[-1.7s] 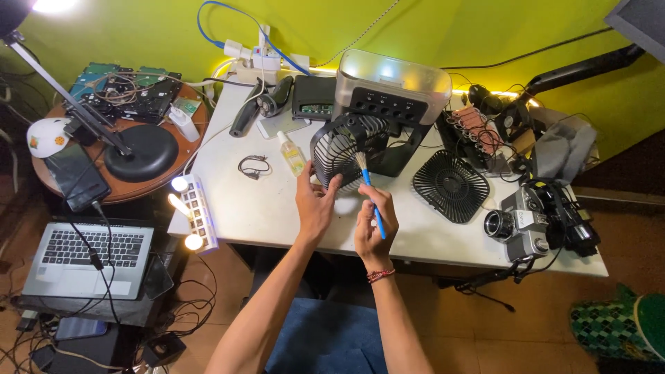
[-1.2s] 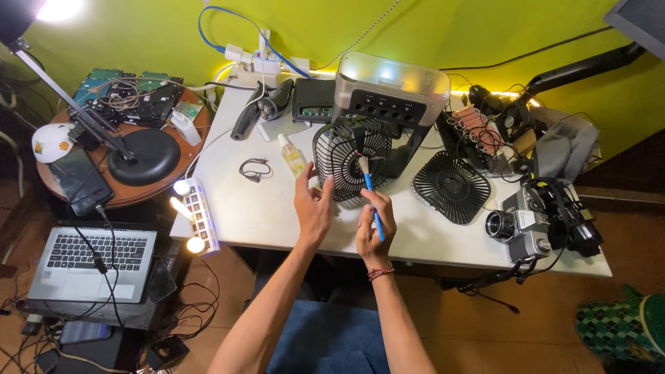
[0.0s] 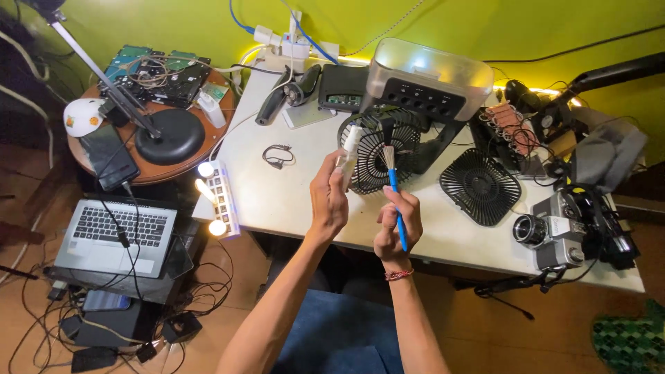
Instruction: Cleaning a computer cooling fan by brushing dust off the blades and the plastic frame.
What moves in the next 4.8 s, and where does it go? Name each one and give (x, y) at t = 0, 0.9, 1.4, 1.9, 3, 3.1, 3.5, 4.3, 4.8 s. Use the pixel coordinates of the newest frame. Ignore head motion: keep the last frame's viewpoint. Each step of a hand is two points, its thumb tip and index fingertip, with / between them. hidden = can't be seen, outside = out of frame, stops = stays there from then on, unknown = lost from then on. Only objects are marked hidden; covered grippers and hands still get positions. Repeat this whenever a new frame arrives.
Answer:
blue-handled brush: (396, 197) (444, 214) (447, 215) (431, 207) (422, 203) (417, 203) (399, 200) (403, 202) (417, 202)
small clear spray bottle: (348, 156) (394, 193) (396, 193) (373, 182) (311, 154) stops
left hand: (338, 169)/(351, 153) (393, 149)/(410, 197) (406, 161)/(409, 205) (372, 160)/(381, 190) (341, 187)/(326, 168) (347, 190)/(323, 163) (362, 194)/(332, 154) (342, 173)/(337, 157) (349, 187)/(346, 170)
right hand: (393, 209)/(385, 191) (459, 218)/(437, 210) (464, 221)/(440, 210) (445, 211)/(426, 199) (426, 201)/(419, 196) (420, 203)/(415, 197) (401, 202)/(395, 196) (410, 200)/(399, 198) (425, 201)/(413, 197)

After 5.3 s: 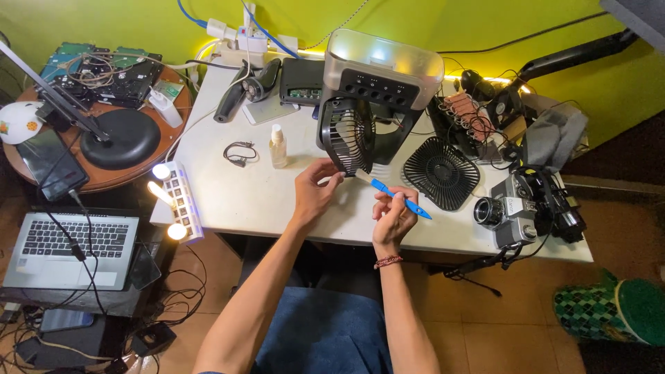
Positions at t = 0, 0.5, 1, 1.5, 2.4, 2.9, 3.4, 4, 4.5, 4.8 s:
blue-handled brush: (394, 195) (395, 195) (392, 193) (383, 192) (383, 189) (382, 186) (387, 188) (389, 192) (378, 192) (364, 189)
left hand: (343, 175)/(340, 162) (341, 171)/(342, 161) (337, 170)/(339, 158) stops
right hand: (401, 193)/(390, 191) (401, 193)/(391, 191) (397, 193)/(388, 188) (387, 192)/(378, 186) (387, 192)/(380, 183) (385, 190)/(377, 180) (393, 189)/(382, 183) (393, 192)/(383, 187) (383, 194)/(374, 186) (366, 190)/(358, 185)

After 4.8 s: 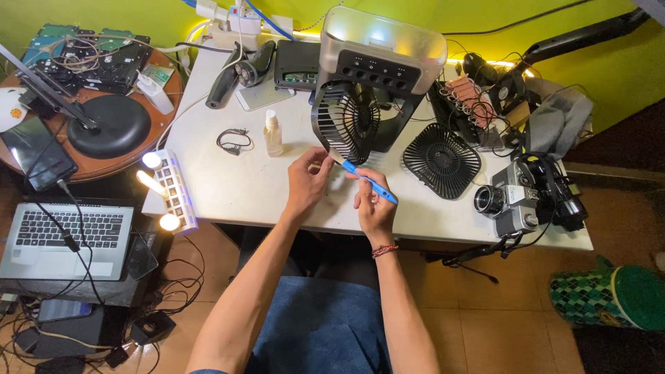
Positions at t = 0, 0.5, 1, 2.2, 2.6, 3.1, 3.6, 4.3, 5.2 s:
blue-handled brush: (363, 178) (361, 177) (371, 177) (386, 183) (392, 185) (394, 186) (399, 187) (402, 187) (424, 185)
black wired fan cage housing: (345, 122) (345, 121) (345, 122) (348, 124) (348, 124) (347, 125) (345, 129) (349, 130) (361, 123)
left hand: (333, 156)/(332, 156) (333, 156)/(332, 155) (331, 155)/(331, 154) (332, 152)/(334, 152) (334, 153)/(334, 153) (337, 158)/(335, 153) (336, 163)/(336, 156) (339, 168)/(335, 154) (359, 157)/(351, 141)
right hand: (365, 179)/(356, 173) (360, 177)/(353, 171) (373, 177)/(363, 170) (392, 180)/(378, 178) (401, 184)/(387, 178) (403, 183)/(389, 180) (411, 185)/(398, 180) (415, 182)/(402, 178) (432, 184)/(415, 173)

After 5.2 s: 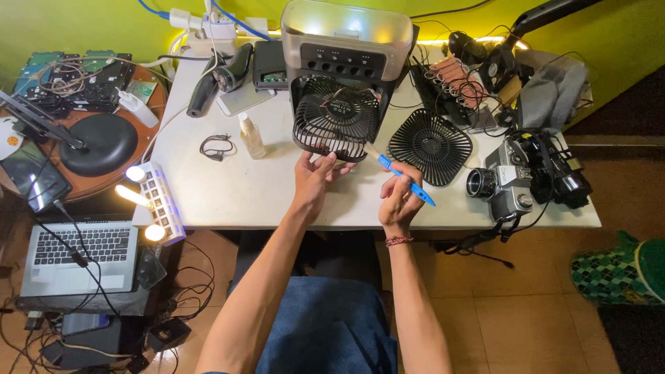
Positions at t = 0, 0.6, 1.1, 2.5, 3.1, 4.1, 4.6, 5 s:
blue-handled brush: (400, 176) (390, 172) (399, 172) (394, 164) (380, 166) (376, 164) (377, 160) (379, 168)
left hand: (336, 154)/(328, 138) (335, 154)/(326, 138) (335, 154)/(327, 139) (333, 160)/(327, 146) (310, 153)/(306, 131) (308, 152)/(307, 145) stops
right hand: (407, 174)/(391, 165) (393, 169)/(377, 167) (405, 172)/(392, 163) (398, 165)/(387, 156) (386, 168)/(374, 162) (379, 162)/(366, 160) (383, 160)/(373, 155) (381, 163)/(368, 167)

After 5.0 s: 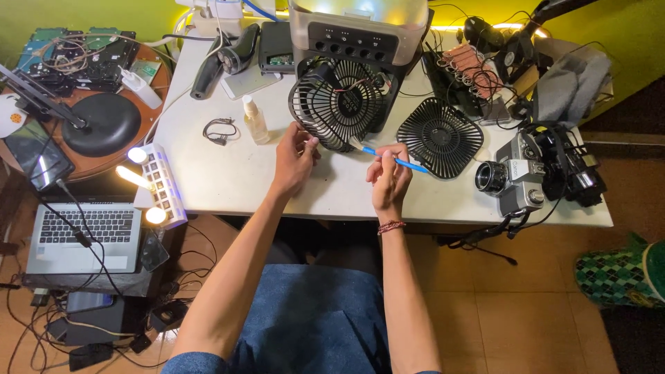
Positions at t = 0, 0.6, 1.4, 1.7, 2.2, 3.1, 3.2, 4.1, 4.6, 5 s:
blue-handled brush: (388, 157) (385, 150) (390, 155) (377, 148) (383, 149) (381, 149) (378, 147) (381, 149) (382, 150) (385, 145)
right hand: (390, 151)/(377, 155) (389, 152)/(386, 137) (394, 152)/(381, 150) (378, 149)/(370, 142) (384, 151)/(377, 142) (383, 150)/(376, 140) (380, 148)/(372, 137) (383, 151)/(375, 140) (385, 151)/(376, 141) (388, 150)/(383, 134)

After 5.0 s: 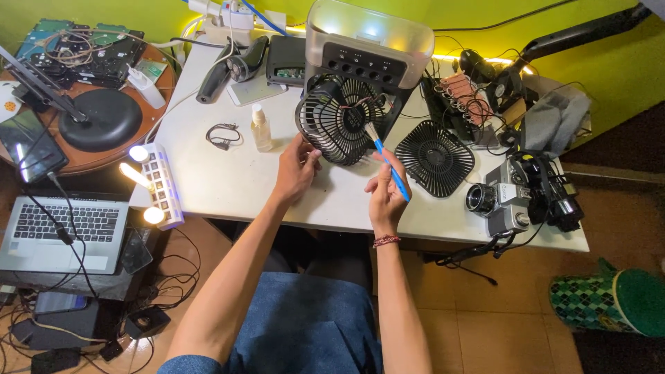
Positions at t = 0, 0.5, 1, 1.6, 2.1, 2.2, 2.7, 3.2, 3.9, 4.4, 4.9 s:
right hand: (389, 166)/(385, 150) (387, 166)/(381, 150) (391, 166)/(384, 153) (382, 165)/(374, 156) (380, 164)/(370, 154) (378, 164)/(371, 150) (383, 165)/(370, 155) (388, 161)/(382, 148) (388, 162)/(372, 153) (395, 164)/(378, 161) (396, 167)/(385, 162)

